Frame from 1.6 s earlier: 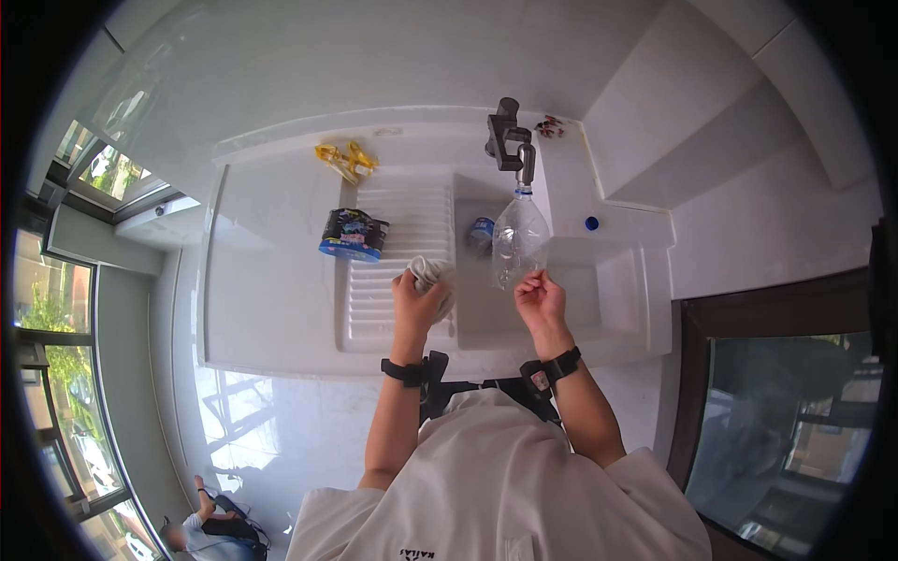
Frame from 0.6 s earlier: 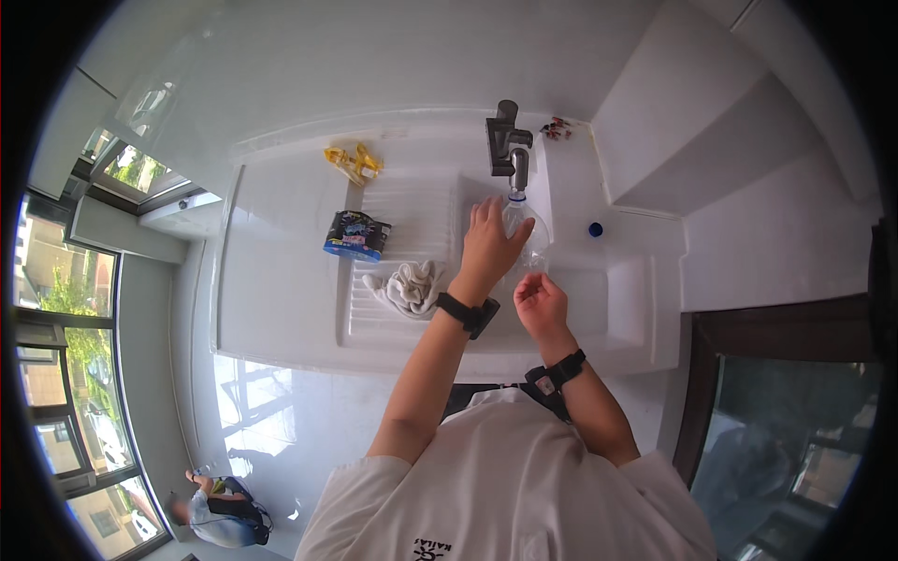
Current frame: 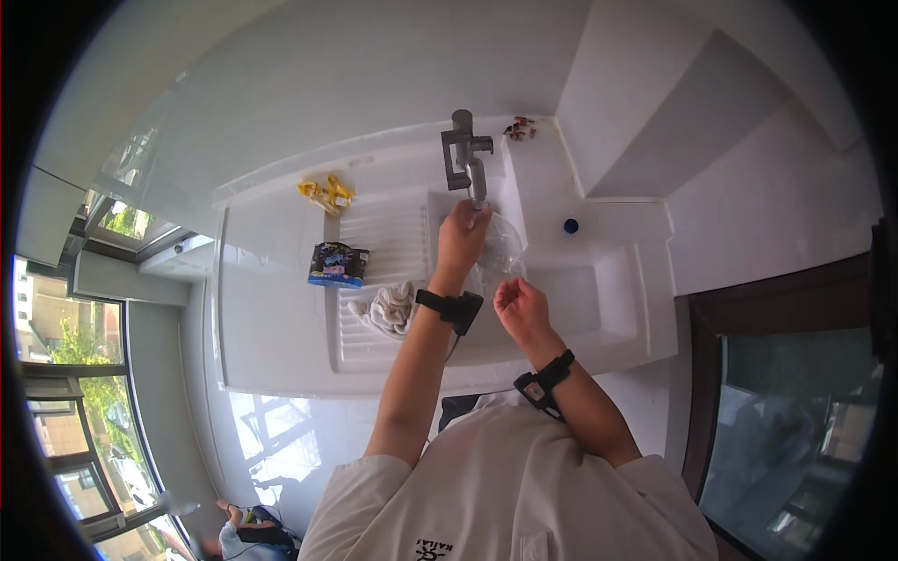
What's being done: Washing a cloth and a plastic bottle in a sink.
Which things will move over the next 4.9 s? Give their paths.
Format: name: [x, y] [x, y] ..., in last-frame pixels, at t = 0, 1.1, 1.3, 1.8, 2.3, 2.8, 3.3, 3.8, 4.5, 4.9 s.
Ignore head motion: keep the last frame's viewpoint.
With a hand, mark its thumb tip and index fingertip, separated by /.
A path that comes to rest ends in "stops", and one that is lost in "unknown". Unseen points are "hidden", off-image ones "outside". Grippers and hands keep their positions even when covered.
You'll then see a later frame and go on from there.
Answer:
large clear plastic bottle: [497, 243] [394, 292] [375, 307] [400, 288] [425, 268] [427, 272] [424, 283] [430, 288] [429, 257] [449, 252]
small plastic bottle with blue label: hidden [477, 252] [478, 252] [486, 276] [529, 315] [529, 311] [530, 304] stops
left hand: [489, 209]/[480, 209] [369, 303]/[358, 299] [356, 324]/[344, 323] [373, 307]/[362, 305] [384, 292]/[385, 291] [393, 290]/[387, 287] [388, 291]/[382, 284] [388, 292]/[382, 284] [397, 299]/[403, 295] [435, 298]/[450, 294]
right hand: [520, 277]/[516, 283] [486, 285]/[479, 267] [481, 284]/[484, 280] [499, 311]/[490, 293] [549, 317]/[542, 311] [562, 306]/[549, 302] [572, 299]/[554, 297] [577, 303]/[559, 299] stops

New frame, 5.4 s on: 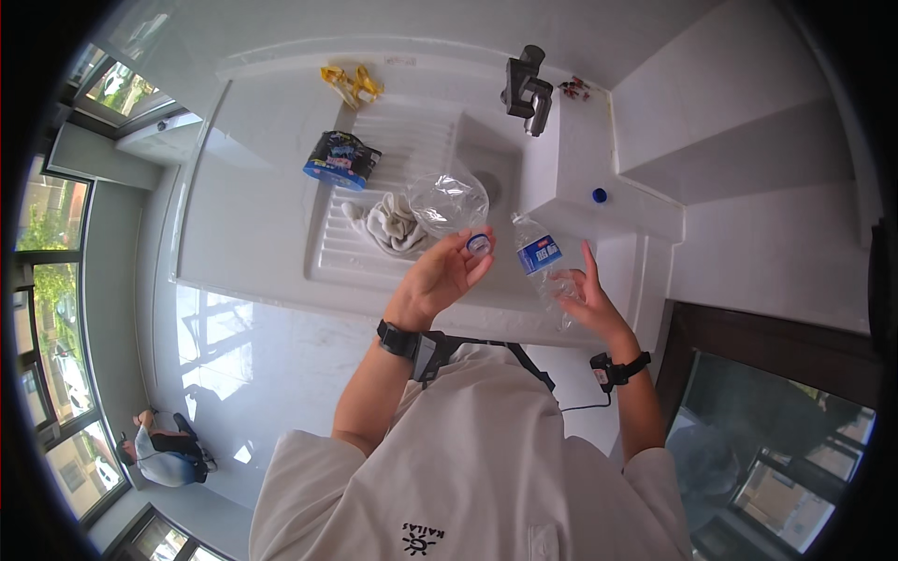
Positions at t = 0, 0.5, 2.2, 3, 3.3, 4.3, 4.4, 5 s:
large clear plastic bottle: [450, 205] [432, 193] [436, 187] [505, 188] [518, 188] [506, 174] [508, 165] [511, 159]
small plastic bottle with blue label: [544, 269] [530, 263] [524, 258] [486, 254] [488, 255] [481, 246] [482, 244] [499, 210]
left hand: [467, 233]/[484, 230] [491, 234]/[502, 225] [497, 234]/[498, 220] [499, 239]/[503, 230] [503, 236]/[506, 228] [505, 217]/[506, 212] [504, 214]/[505, 210] [516, 189]/[516, 181]
right hand: [565, 300]/[574, 247] [538, 289]/[549, 240] [523, 277]/[525, 230] [491, 267]/[497, 241] [492, 265]/[498, 239] [486, 251]/[493, 239] [488, 250]/[495, 238] [501, 204]/[516, 190]

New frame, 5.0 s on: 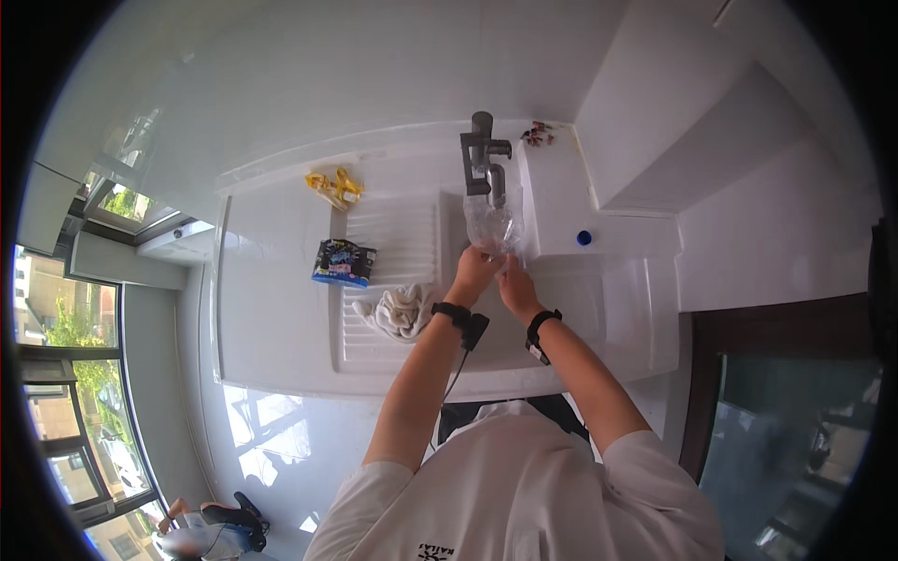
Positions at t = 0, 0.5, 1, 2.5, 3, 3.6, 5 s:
large clear plastic bottle: [492, 224] [497, 223] [482, 223] [494, 214] [497, 206] [475, 242] [467, 273]
small plastic bottle with blue label: [497, 272] [502, 273] [490, 271] [492, 254] [497, 252] [501, 262] [495, 274]
left hand: [504, 252]/[503, 243] [507, 262]/[500, 247] [493, 255]/[486, 245] [504, 261]/[487, 240] [509, 283]/[468, 257] [490, 276]/[460, 257] [464, 302]/[463, 303]
right hand: [497, 267]/[508, 249] [496, 289]/[515, 260] [506, 281]/[510, 262] [517, 181]/[511, 190] [523, 183]/[515, 179] [509, 261]/[516, 245] [488, 300]/[497, 299]

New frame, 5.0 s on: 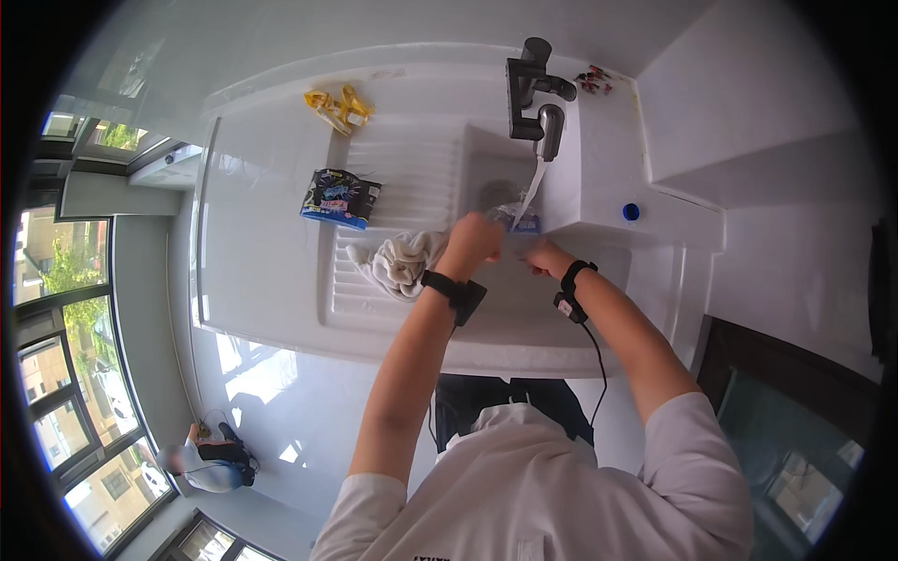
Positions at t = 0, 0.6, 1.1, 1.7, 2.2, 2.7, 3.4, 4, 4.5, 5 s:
white cloth: [401, 264] [401, 264] [401, 264] [401, 264] [401, 264] [401, 264] [401, 264] [399, 250] [570, 263] [560, 246]
large clear plastic bottle: [494, 220] [500, 205] [512, 202] [499, 201] stops
small plastic bottle with blue label: [523, 224] [575, 248] [552, 211] [526, 215] [528, 204] [508, 185] [494, 154] stops
left hand: [485, 252]/[484, 252] [494, 234]/[494, 233] [515, 232]/[515, 231] [497, 215]/[497, 210] [506, 207]/[492, 199] [510, 228]/[484, 205] [488, 278]/[483, 249] [453, 263]/[426, 222] [586, 288]/[571, 249] [565, 248]/[546, 240]
right hand: [511, 252]/[520, 252] [566, 276]/[580, 257] [544, 228]/[556, 206] [527, 226]/[537, 199] [524, 211]/[545, 188] [527, 250]/[553, 221] [595, 107]/[587, 102] [593, 111]/[584, 94] [598, 238]/[553, 227] [579, 239]/[552, 234]

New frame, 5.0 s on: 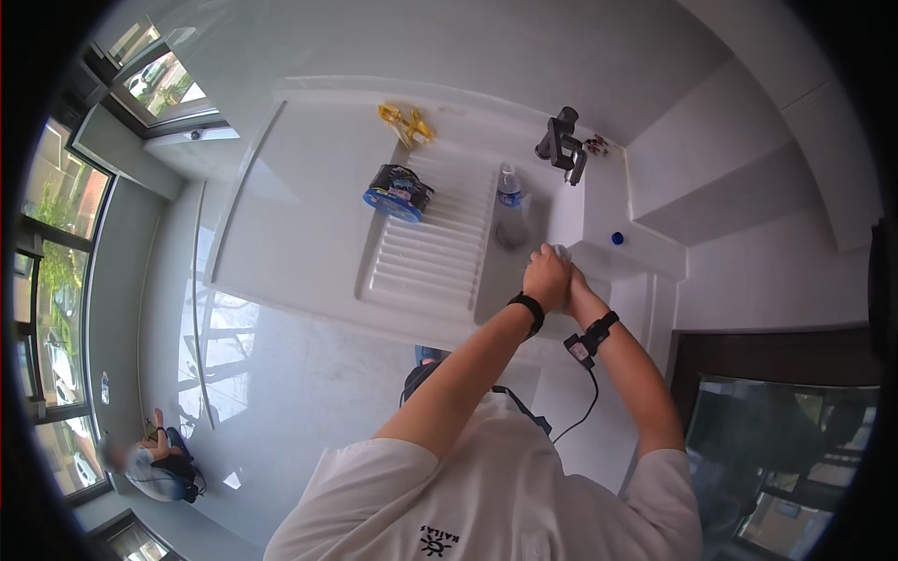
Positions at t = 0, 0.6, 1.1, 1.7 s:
white cloth: [560, 261] [559, 275] [533, 281] [540, 264]
left hand: [565, 260]/[549, 256] [564, 252]/[553, 248] [521, 260]/[539, 260] [584, 271]/[563, 252]
right hand: [572, 260]/[550, 257] [574, 255]/[558, 259] [612, 242]/[613, 228] [582, 251]/[551, 252]

